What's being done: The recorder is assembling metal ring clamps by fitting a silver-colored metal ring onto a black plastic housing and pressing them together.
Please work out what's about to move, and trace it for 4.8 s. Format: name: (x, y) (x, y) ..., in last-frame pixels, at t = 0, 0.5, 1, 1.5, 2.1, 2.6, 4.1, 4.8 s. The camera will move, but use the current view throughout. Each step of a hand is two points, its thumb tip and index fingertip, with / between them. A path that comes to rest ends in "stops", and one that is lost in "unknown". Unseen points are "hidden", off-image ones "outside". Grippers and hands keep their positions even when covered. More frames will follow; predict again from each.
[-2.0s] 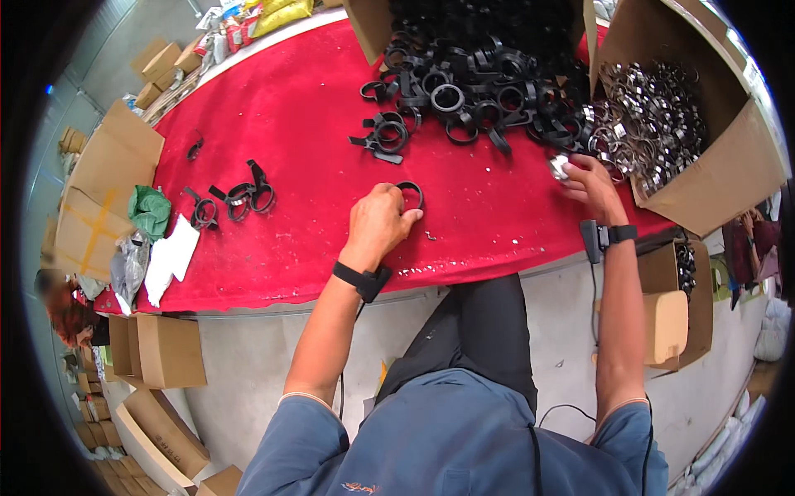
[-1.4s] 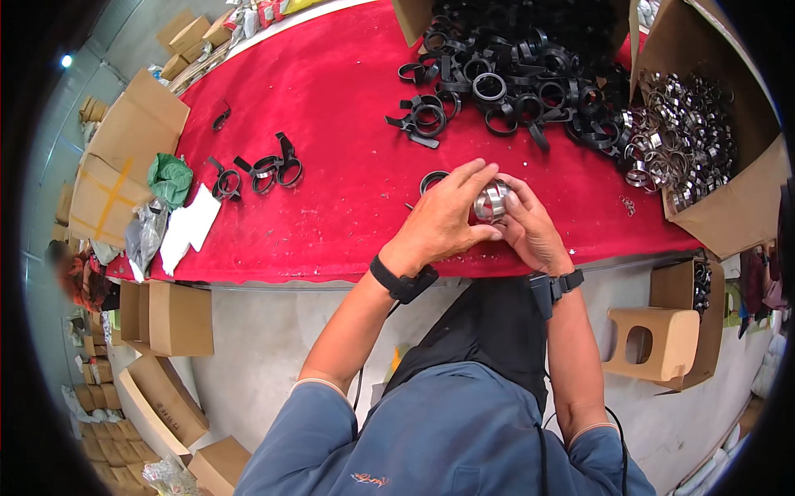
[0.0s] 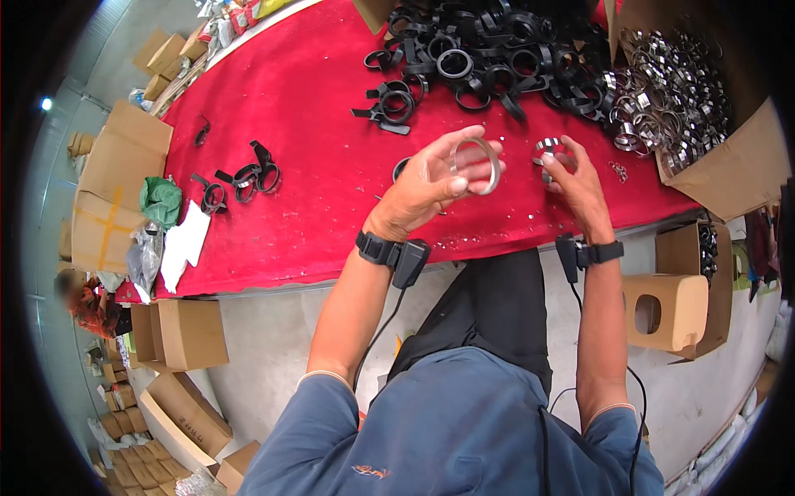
black plastic housing with lever: (402, 171) (402, 171) (402, 171) (402, 171) (404, 177) (434, 229) (450, 278) (465, 275)
silver metal ring: (476, 166) (401, 185) (459, 233) (467, 259) (490, 254) (500, 251) (514, 282) (484, 274)
silver metal ring: (549, 150) (543, 141) (531, 145) stops
left hand: (469, 180)/(479, 129) (347, 158)/(440, 142) (445, 235)/(452, 200) (444, 239)/(454, 213) (414, 186)/(402, 151) (410, 210)/(442, 192) (452, 320)/(453, 221) (462, 324)/(463, 226)
right hand: (539, 159)/(559, 136) (546, 176)/(563, 132) (490, 214)/(472, 221) (494, 248)/(454, 236) (531, 244)/(482, 224) (537, 237)/(491, 209) (520, 339)/(532, 254) (480, 313)/(490, 258)

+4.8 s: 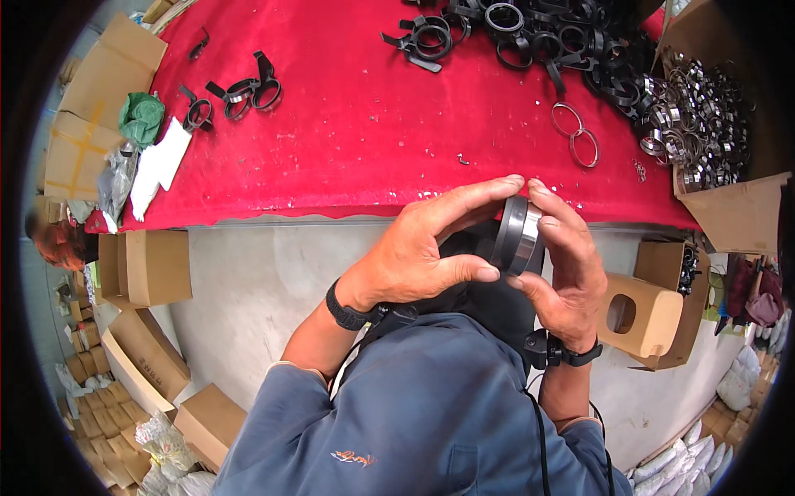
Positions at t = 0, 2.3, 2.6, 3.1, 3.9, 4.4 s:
black plastic housing with lever: (512, 236) (250, 82) (243, 83) stops
silver metal ring: (584, 148) (584, 148) (581, 148) (565, 156) (555, 140) (572, 159)
black plastic housing with lever: (430, 40) (430, 40) (430, 40) (432, 33) (497, 144) (531, 181)
left hand: (498, 290)/(511, 180) (267, 76)/(248, 65) (376, 57)/(361, 25) (437, 53)/(429, 18) (491, 170)/(500, 110) (515, 192)/(511, 143)
right hand: (510, 281)/(540, 222) (571, 167)/(591, 151) (572, 158)/(596, 129) (584, 149)/(579, 154) (589, 155)/(568, 120) (605, 173)/(570, 140)

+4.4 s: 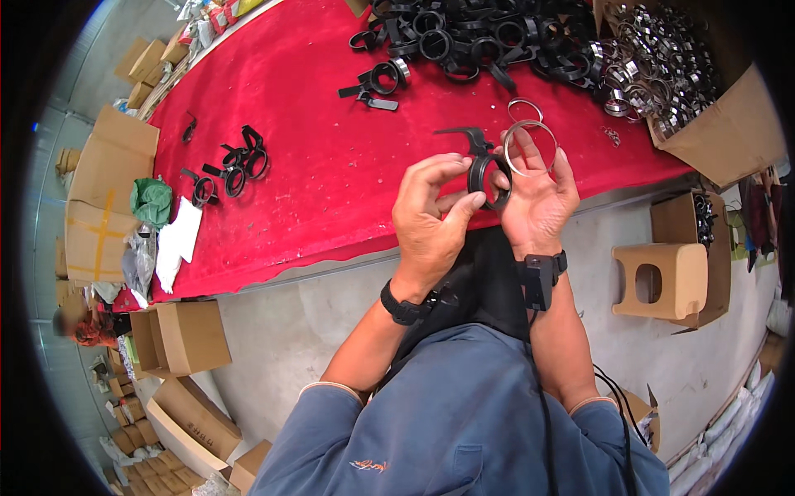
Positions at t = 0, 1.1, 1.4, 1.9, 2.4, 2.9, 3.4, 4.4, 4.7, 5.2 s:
silver metal ring: (529, 148) (499, 208) (485, 222) (529, 205) (522, 211) (482, 230) (474, 220) (479, 201) (445, 188) (244, 152)
black plastic housing with lever: (488, 181) (478, 222) (468, 230) (457, 232) (463, 222) (469, 232) (469, 223) (479, 204) (448, 188) (246, 148)
left hand: (479, 195)/(459, 153) (479, 251)/(479, 194) (457, 226)/(481, 208) (447, 237)/(467, 198) (470, 249)/(457, 184) (472, 261)/(463, 195) (472, 255)/(464, 191) (475, 193)/(459, 201) (442, 189)/(419, 177) (313, 107)/(289, 85)
right hand: (563, 150)/(522, 131) (522, 169)/(485, 162) (491, 224)/(479, 186) (549, 226)/(522, 170) (575, 214)/(517, 179) (478, 266)/(486, 198) (479, 252)/(479, 201) (508, 149)/(493, 188) (490, 139)/(471, 160) (523, 126)/(538, 96)

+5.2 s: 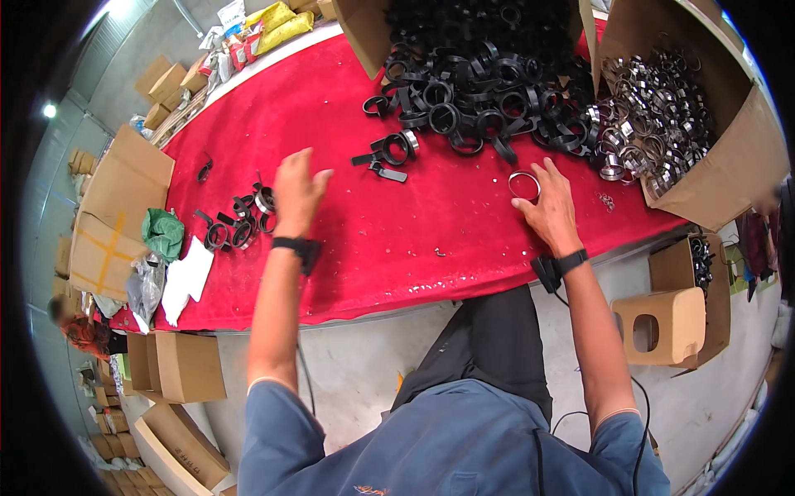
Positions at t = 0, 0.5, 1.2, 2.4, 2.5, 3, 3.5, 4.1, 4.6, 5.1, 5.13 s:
silver metal ring: (524, 186) (536, 211) (500, 265) (496, 279) (488, 281) (509, 234) (507, 225) (525, 219) stops
black housing with silver ring: (395, 150) (383, 142) (461, 298) (482, 318) (481, 325) (349, 239) (281, 214) (273, 251) stops
black housing with silver ring: (410, 141) (410, 141) (410, 141) (410, 141) (410, 141) (410, 141) (410, 141) (410, 141) (386, 144) (351, 162) (347, 163)
left hand: (327, 173)/(306, 148) (392, 153)/(376, 117) (443, 318)/(466, 256) (476, 353)/(492, 291) (475, 358)/(491, 294) (329, 243)/(342, 224) (261, 221)/(281, 212) (391, 151)/(370, 130) (398, 155)/(384, 125) (347, 178)/(346, 129) (342, 179)/(342, 129)
right hand: (522, 198)/(538, 168) (560, 204)/(537, 185) (524, 248)/(501, 238) (502, 280)/(499, 256) (497, 276)/(489, 256) (500, 246)/(518, 209) (500, 233)/(515, 204) (523, 221)/(537, 199) (518, 222)/(528, 200) (522, 224)/(530, 201) unknown

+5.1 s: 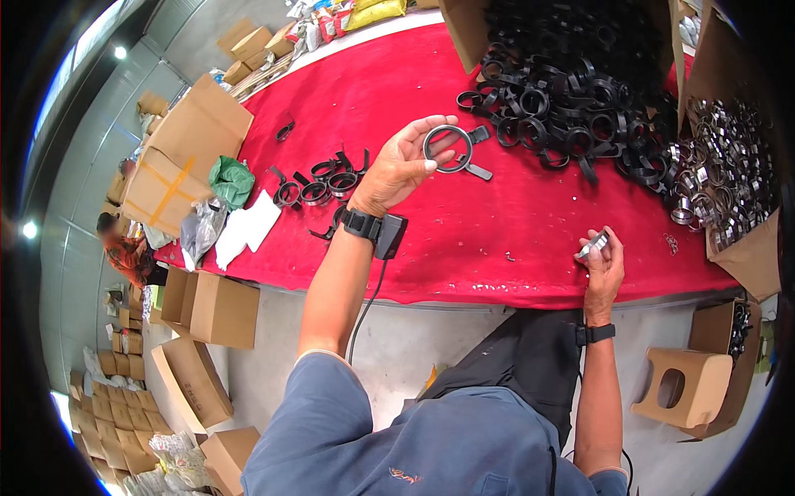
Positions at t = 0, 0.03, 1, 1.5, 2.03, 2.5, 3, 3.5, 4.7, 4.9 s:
silver metal ring: (594, 246) (594, 246) (598, 247) (590, 249) (584, 249) (582, 255) (574, 275) (548, 287) (541, 300) (542, 292)
black housing with silver ring: (447, 149) (444, 149) (336, 148) (311, 150) stops
black plastic housing with lever: hidden hidden hidden (533, 103) (502, 131) (493, 253) (496, 261) (524, 278) (534, 301) (539, 296)
left hand: (439, 163)/(445, 116) (435, 163)/(441, 116) (341, 132)/(320, 122) (528, 142)/(530, 108) (518, 143)/(503, 128) (480, 219)/(501, 248) (480, 249)/(513, 241) (523, 296)/(522, 255) (520, 305)/(540, 277) (515, 273)/(525, 279)

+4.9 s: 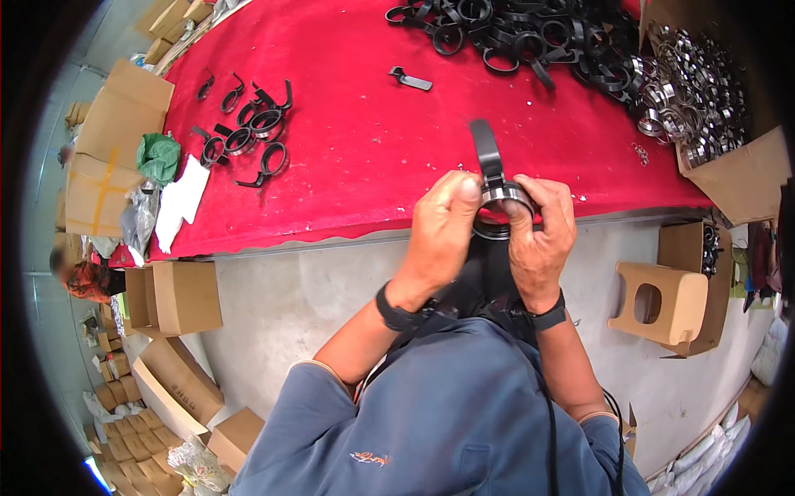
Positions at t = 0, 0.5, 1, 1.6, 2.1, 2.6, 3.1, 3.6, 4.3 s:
silver metal ring: (503, 207) (501, 228) (498, 201) (317, 30) (300, 5) stops
black plastic housing with lever: (499, 211) (500, 230) (499, 204) (315, 31) (300, 5) stops
black plastic lever piece: (414, 82) (414, 82) (414, 82) (414, 82) (409, 86) (290, 240) (163, 211) hidden hidden
left hand: (473, 184)/(484, 191) (479, 186)/(467, 217) (486, 187)/(480, 180) (357, 48)/(331, 42) (406, 96)/(408, 88) (291, 249)/(298, 243) (149, 225)/(155, 222) (409, 56)/(395, 35) (422, 72)/(391, 40)
right hand: (506, 196)/(520, 177) (537, 184)/(514, 208) (535, 155)/(515, 181) (551, 159)/(532, 168) (540, 153)/(532, 168) (542, 150)/(534, 162) (536, 155)/(528, 167) (533, 162)/(529, 179) (646, 139)/(648, 138)

